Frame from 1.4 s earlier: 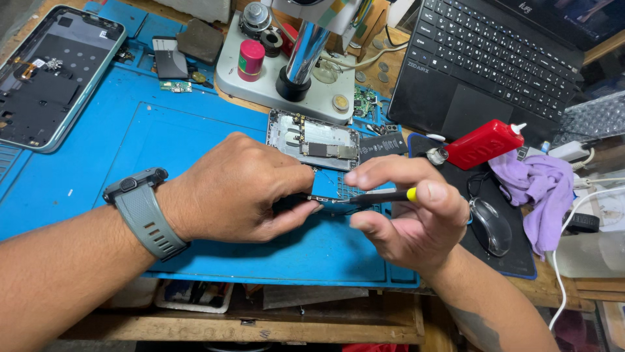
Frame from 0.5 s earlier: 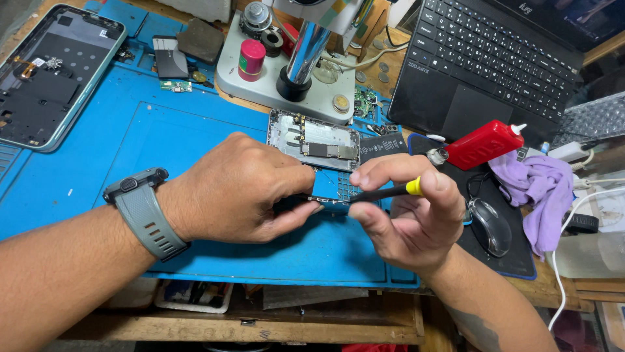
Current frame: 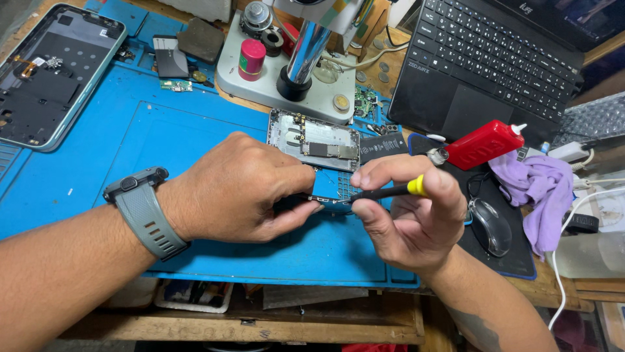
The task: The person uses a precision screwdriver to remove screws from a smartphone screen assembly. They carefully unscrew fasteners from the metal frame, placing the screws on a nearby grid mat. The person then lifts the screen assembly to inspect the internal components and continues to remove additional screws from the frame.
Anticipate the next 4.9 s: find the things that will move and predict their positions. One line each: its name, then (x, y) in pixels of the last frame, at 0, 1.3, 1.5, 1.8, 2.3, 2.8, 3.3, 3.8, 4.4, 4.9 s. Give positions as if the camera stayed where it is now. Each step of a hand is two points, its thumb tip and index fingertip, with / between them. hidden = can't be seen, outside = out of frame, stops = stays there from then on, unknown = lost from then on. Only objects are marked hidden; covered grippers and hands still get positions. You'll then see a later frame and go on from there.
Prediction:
black precision screwdriver with yellow cap: (381, 193) (379, 187) (381, 184) (382, 186) (379, 187) (314, 290) (334, 295) (337, 294) (402, 169) (392, 180)
right hand: (360, 208)/(437, 163) (358, 212)/(423, 163) (361, 209)/(426, 161) (361, 208)/(430, 163) (361, 208)/(417, 164) (323, 265)/(339, 240) (335, 335)/(341, 281) (344, 310)/(330, 284) (386, 186)/(437, 142) (375, 197)/(442, 148)

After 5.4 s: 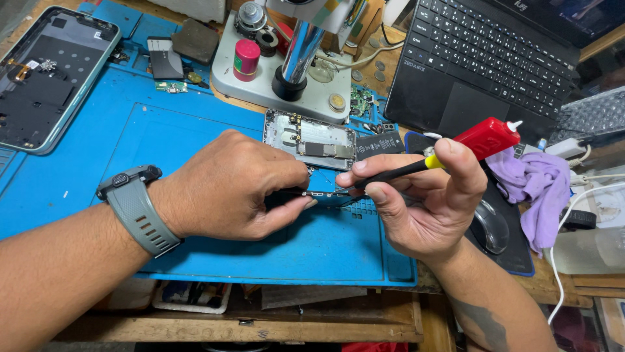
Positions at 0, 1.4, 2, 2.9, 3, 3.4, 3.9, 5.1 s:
black precision screwdriver with yellow cap: (389, 175) (372, 142) (406, 194) (383, 197) (382, 197) (378, 200) (372, 195) (373, 191)
smartphone screen assembly with metal backplate: (311, 195) (308, 218) (323, 204) (319, 208) (319, 208) (318, 207) (316, 203) (312, 200)
left hand: (304, 209)/(292, 195) (288, 223)/(280, 203) (306, 214)/(309, 202) (305, 219)/(307, 207) (304, 218)/(307, 206) (304, 217)/(307, 206) (306, 215)/(305, 205) (315, 218)/(309, 203)
right hand: (375, 191)/(446, 140) (376, 143)/(380, 133) (389, 203)/(445, 165) (369, 209)/(427, 173) (370, 208)/(429, 172) (359, 213)/(409, 177) (357, 211)/(405, 176) (356, 213)/(422, 171)

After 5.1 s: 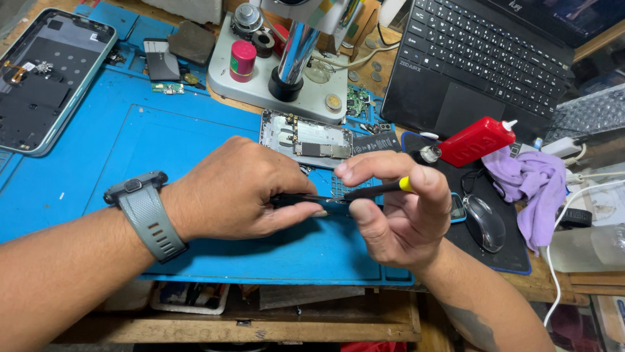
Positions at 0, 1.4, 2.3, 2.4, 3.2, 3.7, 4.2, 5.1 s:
black precision screwdriver with yellow cap: (371, 191) (374, 194) (384, 182) (394, 181) (393, 125) (361, 140) (365, 139) (395, 167)
smartphone screen assembly with metal backplate: (311, 200) (309, 202) (309, 200) (310, 200) (305, 203) (286, 202) (280, 202) (275, 217)
left hand: (314, 218)/(308, 203) (324, 217)/(292, 206) (322, 215)/(297, 205) (321, 214)/(292, 205) (297, 208)/(297, 195) (278, 189)/(285, 182) (290, 235)/(289, 176) (314, 180)/(301, 148)
right hand: (354, 212)/(420, 170) (356, 208)/(433, 163) (362, 204)/(461, 153) (370, 201)/(474, 153) (386, 132)/(401, 111) (364, 137)/(364, 126) (376, 137)/(367, 129) (390, 173)/(430, 138)

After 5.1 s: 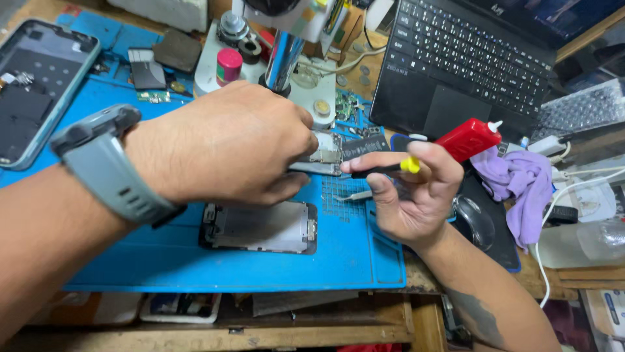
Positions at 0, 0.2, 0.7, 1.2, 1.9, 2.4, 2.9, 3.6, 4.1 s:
black precision screwdriver with yellow cap: (376, 172) (372, 180) (357, 195) (345, 204) (339, 210) (333, 204) stops
left hand: (297, 188)/(284, 156) (292, 203)/(298, 181) (289, 258)/(290, 200) (285, 262)/(288, 204) (290, 260)/(286, 205) (300, 201)/(302, 188) (299, 197)/(295, 185) (295, 198)/(294, 186) (294, 205)/(295, 194)
right hand: (372, 177)/(408, 143) (366, 192)/(394, 158) (353, 207)/(376, 176) (342, 216)/(361, 183) (328, 225)/(347, 195) (333, 213)/(340, 189) (346, 211)/(346, 188) (344, 208)/(347, 184) (340, 210)/(346, 185)

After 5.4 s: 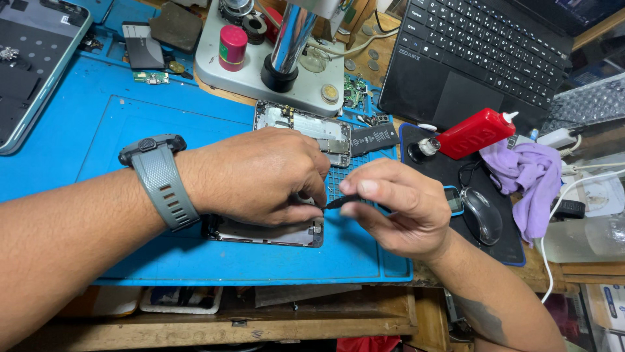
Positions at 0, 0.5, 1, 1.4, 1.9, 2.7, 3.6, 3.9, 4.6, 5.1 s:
black precision screwdriver with yellow cap: (342, 200) (345, 198) (349, 197) (368, 185) (352, 196) (345, 200) (344, 205) (346, 204) stops
left hand: (313, 222)/(313, 209) (314, 218)/(312, 208) (302, 213)/(308, 204) (311, 212)/(305, 200) (305, 189)/(303, 174) (307, 190)/(303, 174) (310, 161)/(305, 150) (307, 162)/(302, 153) (305, 164)/(300, 154) (299, 168)/(296, 157)
right hand: (346, 207)/(360, 178) (344, 209)/(361, 169) (351, 207)/(372, 166) (366, 199)/(396, 159) (353, 203)/(372, 168) (347, 206)/(358, 182) (353, 209)/(356, 194) (352, 210)/(359, 190) (359, 202)/(364, 178) (357, 205)/(364, 175)

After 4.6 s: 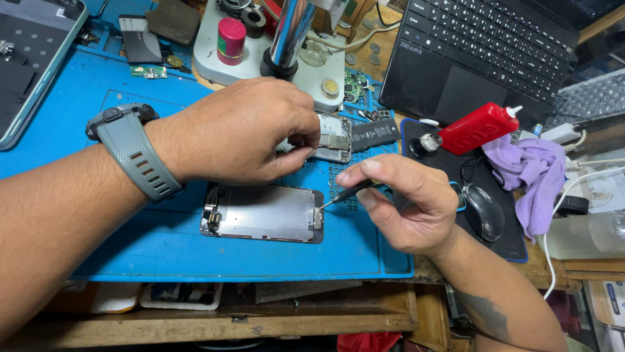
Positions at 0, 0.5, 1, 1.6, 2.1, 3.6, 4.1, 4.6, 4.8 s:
black precision screwdriver with yellow cap: (348, 193) (347, 194) (346, 195) (349, 191) (353, 188) (337, 213) stops
left hand: (304, 158)/(299, 149) (297, 162)/(295, 152) (294, 171)/(287, 160) (316, 219)/(312, 202) (319, 220)/(313, 207) (295, 194)/(301, 177) (296, 200)/(300, 184) (299, 202)/(304, 186) (300, 203)/(305, 187)
right hand: (359, 197)/(363, 173) (356, 200)/(363, 170) (354, 199)/(361, 165) (348, 206)/(360, 173) (354, 200)/(372, 157) (339, 223)/(348, 203) (344, 231)/(352, 216) (349, 226)/(357, 203) (352, 220)/(356, 205)

